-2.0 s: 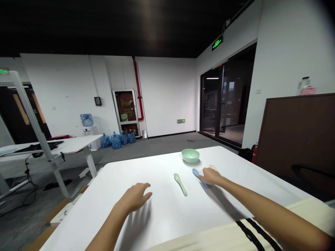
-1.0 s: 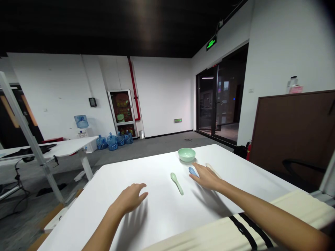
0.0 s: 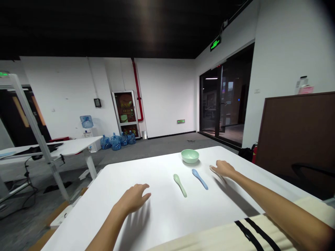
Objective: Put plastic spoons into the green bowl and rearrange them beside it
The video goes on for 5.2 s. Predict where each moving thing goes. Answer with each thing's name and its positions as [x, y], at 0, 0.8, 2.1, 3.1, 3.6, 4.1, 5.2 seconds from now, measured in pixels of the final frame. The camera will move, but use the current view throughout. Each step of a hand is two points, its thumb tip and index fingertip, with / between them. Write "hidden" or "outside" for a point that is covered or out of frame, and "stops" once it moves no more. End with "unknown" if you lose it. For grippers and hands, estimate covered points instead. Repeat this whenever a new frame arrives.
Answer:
beige plastic spoon: [218, 175] [213, 169] hidden [193, 159] [193, 159] [193, 159] hidden
right hand: [212, 167]/[217, 169] [218, 172]/[220, 172] [191, 157]/[194, 158] [200, 168]/[201, 161] [201, 171]/[202, 163] [202, 171]/[202, 164] [191, 156]/[194, 156]

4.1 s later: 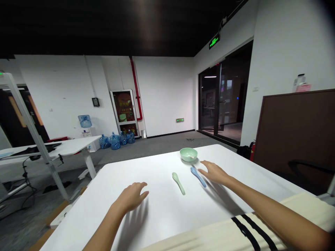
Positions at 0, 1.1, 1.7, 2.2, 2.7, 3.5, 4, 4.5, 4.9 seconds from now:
beige plastic spoon: [191, 158] hidden [185, 151] [182, 166] [181, 175] [181, 177] [177, 179] stops
green plastic spoon: [178, 183] [178, 183] [178, 183] [178, 183] [178, 183] [178, 183] [178, 183] [178, 178] [178, 174]
right hand: [200, 169]/[200, 162] [189, 154]/[192, 155] [187, 153]/[190, 155] [187, 169]/[192, 173] [187, 181]/[190, 183] [187, 185]/[190, 186] [181, 178]/[185, 180] unknown

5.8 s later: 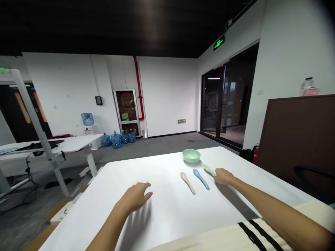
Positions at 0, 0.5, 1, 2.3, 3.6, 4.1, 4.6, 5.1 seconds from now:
beige plastic spoon: [188, 183] [188, 183] [188, 183] [188, 183] [188, 183] [188, 183] [186, 176] [184, 172]
right hand: [216, 177]/[218, 178] [216, 179]/[217, 178] [216, 179]/[218, 178] [200, 175]/[200, 168] [200, 176]/[200, 171] [194, 173]/[197, 174] unknown

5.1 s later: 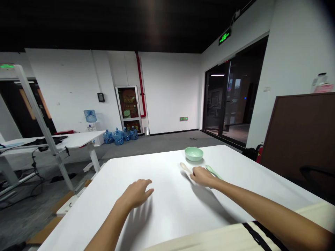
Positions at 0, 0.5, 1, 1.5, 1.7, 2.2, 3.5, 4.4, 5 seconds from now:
beige plastic spoon: [187, 170] [194, 151] [195, 155] [196, 156] [196, 157] [196, 157] [196, 157] [196, 157] [195, 154]
right hand: [190, 175]/[196, 179] [198, 154]/[200, 157] [196, 155]/[199, 158] [195, 155]/[199, 159] [197, 158]/[202, 160] [201, 167]/[202, 163] [201, 175]/[200, 166] [198, 161]/[199, 159] [194, 155]/[197, 154]

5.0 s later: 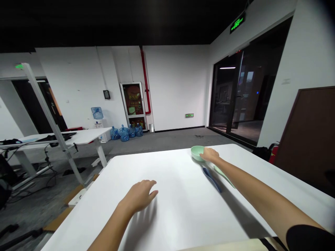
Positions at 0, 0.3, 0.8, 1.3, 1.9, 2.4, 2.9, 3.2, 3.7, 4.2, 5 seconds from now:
beige plastic spoon: [203, 155] [202, 153] [201, 151] [204, 171] [206, 182] [207, 181] [208, 182] [211, 186] stops
blue plastic spoon: [212, 180] [212, 180] [212, 180] [212, 180] [212, 180] [212, 180] [212, 180] [212, 180] [213, 179] [204, 173] [189, 187]
right hand: [201, 155]/[205, 154] [203, 156]/[205, 154] [205, 154]/[208, 155] [211, 179]/[216, 184] [211, 188]/[215, 192] [210, 188]/[215, 188] [210, 188]/[214, 188] [211, 179]/[214, 181] [215, 182]/[216, 182] [205, 177]/[210, 182] [194, 191]/[196, 196]

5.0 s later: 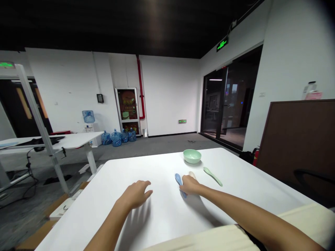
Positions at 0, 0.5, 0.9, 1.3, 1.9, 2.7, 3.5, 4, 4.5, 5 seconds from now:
right hand: [185, 189]/[187, 193] [180, 185]/[186, 190] [186, 167]/[191, 171] [198, 174]/[198, 162] [200, 174]/[199, 164] [200, 175]/[199, 167] [200, 176]/[200, 168] [200, 176]/[199, 168] [195, 175]/[200, 176] [198, 187]/[200, 185]

